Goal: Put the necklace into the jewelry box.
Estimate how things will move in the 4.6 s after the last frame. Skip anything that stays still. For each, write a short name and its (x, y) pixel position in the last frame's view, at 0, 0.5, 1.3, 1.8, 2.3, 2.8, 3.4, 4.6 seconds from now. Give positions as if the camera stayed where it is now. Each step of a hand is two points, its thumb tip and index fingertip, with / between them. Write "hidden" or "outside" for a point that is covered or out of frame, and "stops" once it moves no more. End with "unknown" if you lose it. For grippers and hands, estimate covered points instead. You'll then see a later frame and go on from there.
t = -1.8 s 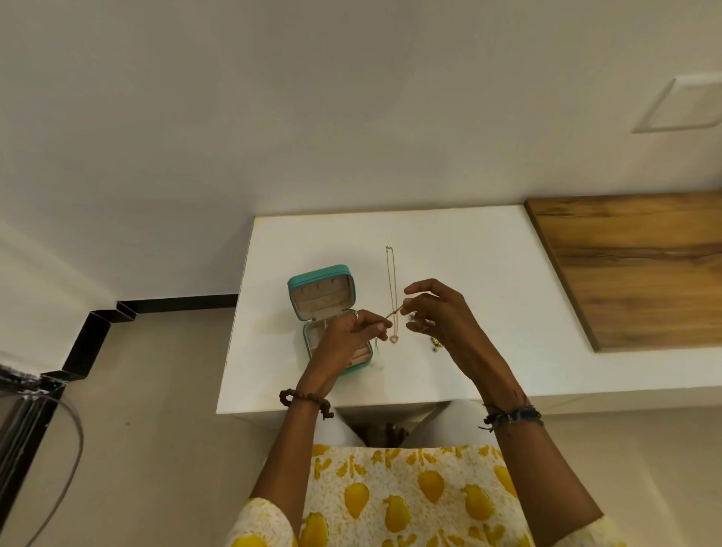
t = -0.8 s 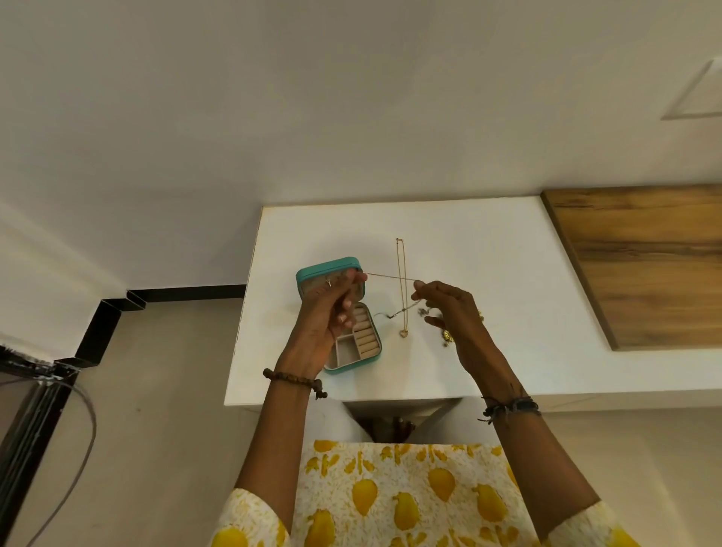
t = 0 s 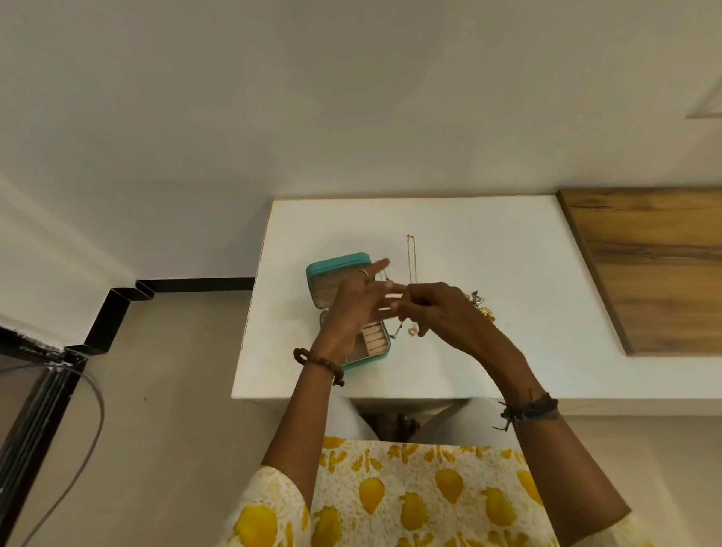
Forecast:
thin dark chain necklace: (397, 316) (398, 303) (409, 295) (399, 291) (395, 302) (382, 299) (383, 286) (337, 297)
left hand: (392, 280)/(393, 259) (393, 282)/(405, 278) (402, 281)/(410, 296) (384, 278)/(390, 284) (389, 291)/(388, 293) (383, 297)/(400, 285) (359, 265)/(370, 278) (326, 292)/(326, 292)
right hand: (394, 299)/(397, 314) (408, 290)/(406, 305) (410, 277)/(413, 293) (401, 281)/(402, 291) (399, 280)/(388, 287) (384, 284)/(381, 276) (392, 277)/(384, 288) (343, 291)/(343, 293)

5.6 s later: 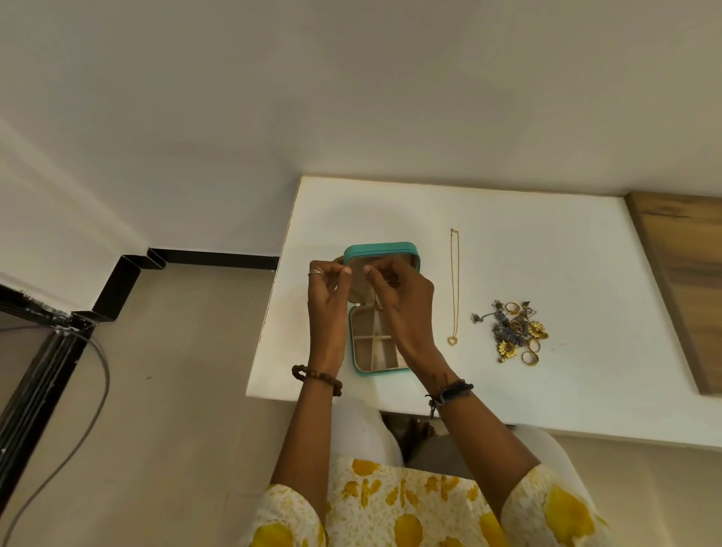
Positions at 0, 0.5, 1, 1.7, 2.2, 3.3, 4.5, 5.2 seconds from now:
thin dark chain necklace: (358, 282) (356, 266) (362, 264) (360, 270) (364, 289) (365, 296) (375, 294) (375, 294)
gold necklace with heart pendant: (455, 288) (455, 288) (455, 288) (455, 288) (455, 288) (455, 288) (455, 288) (471, 303)
left hand: (346, 268)/(347, 267) (348, 265)/(348, 266) (354, 264)/(353, 266) (356, 267)/(342, 265) (354, 277)/(339, 257) (353, 292)/(361, 271) (441, 349)/(445, 346) (447, 320)/(446, 318)
right hand: (371, 265)/(369, 270) (363, 266)/(366, 266) (368, 262)/(369, 262) (366, 269)/(368, 275) (378, 295)/(383, 285) (385, 296)/(393, 270) (467, 323)/(463, 334) (457, 354)/(475, 335)

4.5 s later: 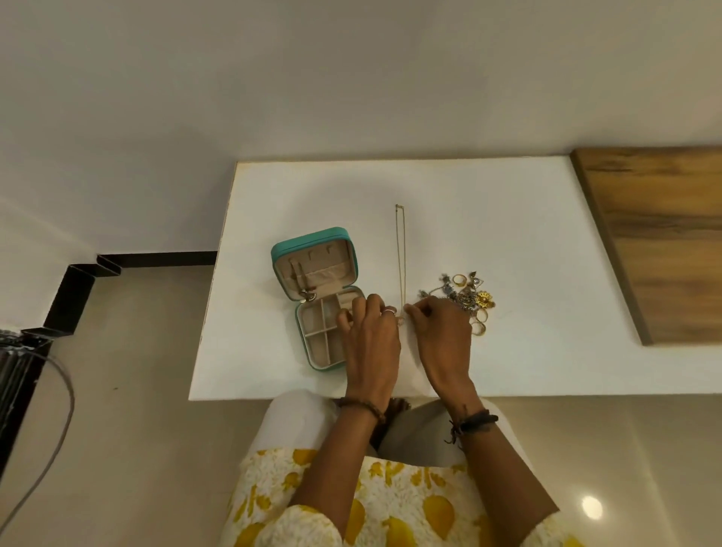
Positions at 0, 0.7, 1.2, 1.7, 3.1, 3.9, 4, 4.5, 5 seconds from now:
gold necklace with heart pendant: (402, 265) (403, 279) (402, 286) (401, 285) (384, 263) (390, 276) (385, 279) (374, 259) (334, 270)
left hand: (389, 329)/(391, 326) (385, 301)/(387, 298) (395, 310)/(406, 327) (404, 294)/(406, 296) (386, 211)/(379, 179) (385, 245)/(405, 280) (379, 237)/(405, 266) (361, 263)/(376, 243) (314, 280)/(315, 273)
right hand: (412, 301)/(410, 312) (404, 333)/(422, 312) (400, 325)/(425, 306) (396, 331)/(423, 305) (407, 274)/(399, 282) (401, 238)/(402, 249) (395, 239)/(393, 252) (399, 236)/(393, 260) (348, 259)/(341, 274)

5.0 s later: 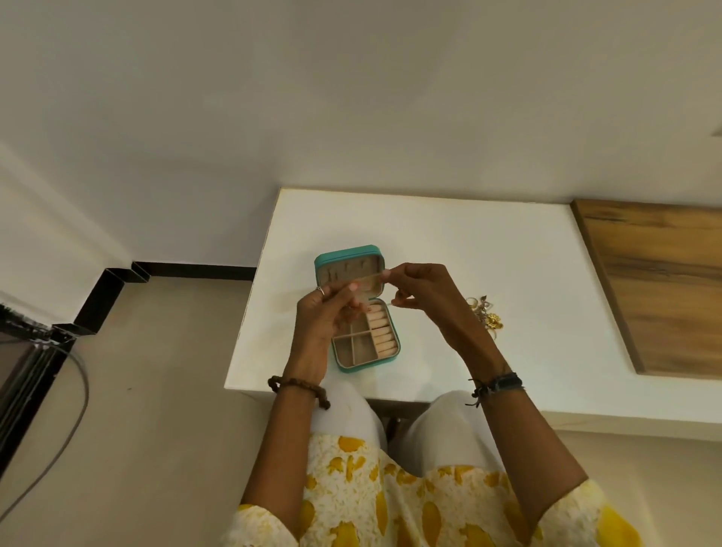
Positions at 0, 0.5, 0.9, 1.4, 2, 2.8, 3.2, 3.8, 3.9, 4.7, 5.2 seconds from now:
gold necklace with heart pendant: (368, 281) (349, 270) (348, 268) (350, 265) (348, 279) (348, 289) (348, 292) (350, 290) stops
left hand: (353, 286)/(355, 279) (334, 275)/(331, 278) (335, 269)/(333, 272) (338, 267)/(336, 273) (347, 284)/(340, 285) (346, 305)/(340, 298) (345, 307)/(336, 298) (343, 300)/(335, 300) (344, 300)/(337, 302) (338, 296)/(341, 300) (326, 312)/(327, 304)
right hand: (384, 269)/(376, 282) (368, 267)/(365, 268) (363, 263)/(361, 260) (362, 261)/(365, 258) (369, 273)/(371, 270) (369, 280)/(369, 275) (374, 273)/(370, 268) (368, 289)/(368, 287) (364, 295)/(363, 294) (351, 291)/(352, 287) (363, 292)/(360, 290)

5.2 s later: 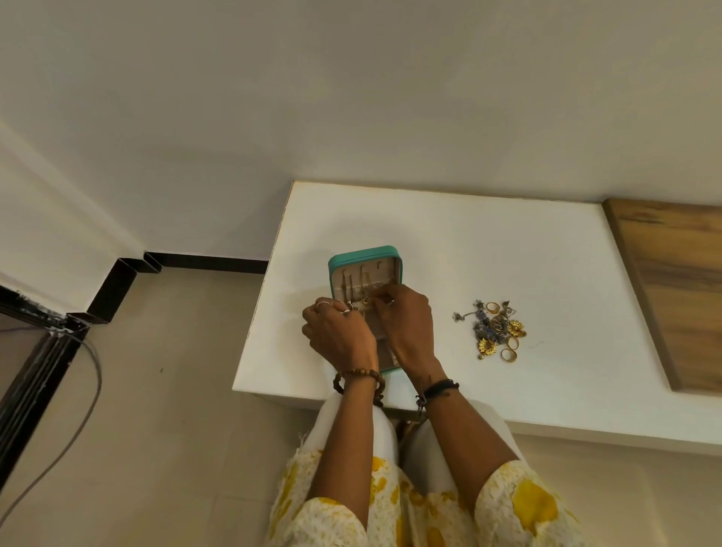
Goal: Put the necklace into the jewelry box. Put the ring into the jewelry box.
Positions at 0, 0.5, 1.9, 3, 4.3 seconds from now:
gold necklace with heart pendant: (364, 289) (418, 272) stops
wide gold ring: (509, 354) (509, 354) hidden (470, 328) (413, 313)
left hand: (338, 314)/(339, 306) (356, 312)/(332, 304) (433, 317)/(424, 306) (463, 332)/(465, 322) (408, 306)/(400, 298)
right hand: (378, 295)/(374, 292) (403, 288)/(406, 281) (479, 326)/(471, 322) (482, 331)/(473, 319) (417, 308)/(415, 307)

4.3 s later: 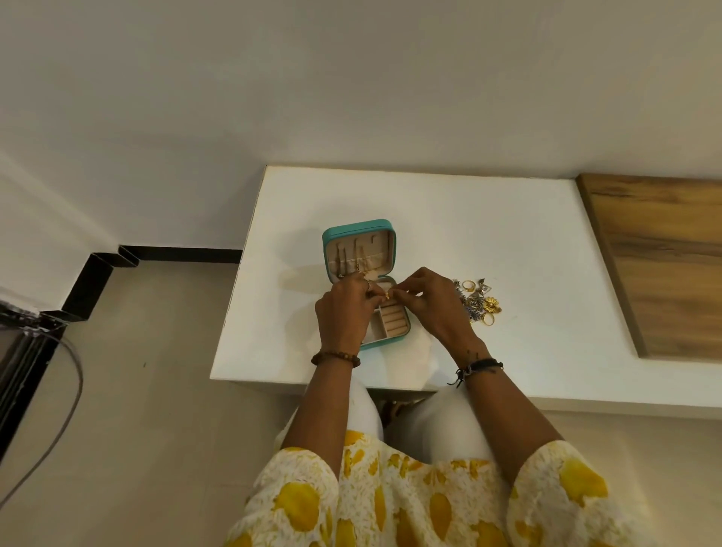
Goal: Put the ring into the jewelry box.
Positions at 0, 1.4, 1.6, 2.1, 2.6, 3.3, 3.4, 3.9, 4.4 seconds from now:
wide gold ring: (389, 294) hidden (414, 290) stops
gold ring: (489, 319) hidden (500, 319) (487, 317) (416, 285) (420, 291) (420, 292) (417, 296) (416, 297)
left hand: (384, 287)/(376, 280) (445, 290)/(442, 289) (490, 348)/(490, 339) (480, 314)/(484, 314) (413, 281)/(409, 277) (418, 287)/(416, 281) (419, 289)/(417, 282) (411, 291)/(398, 282) (408, 286)/(393, 272)
right hand: (393, 289)/(392, 288) (496, 292)/(489, 295) (503, 316)/(496, 317) (495, 309)/(485, 312) (424, 277)/(417, 278) (427, 287)/(422, 285) (428, 288)/(423, 286) (421, 290)/(428, 288) (417, 291)/(437, 278)

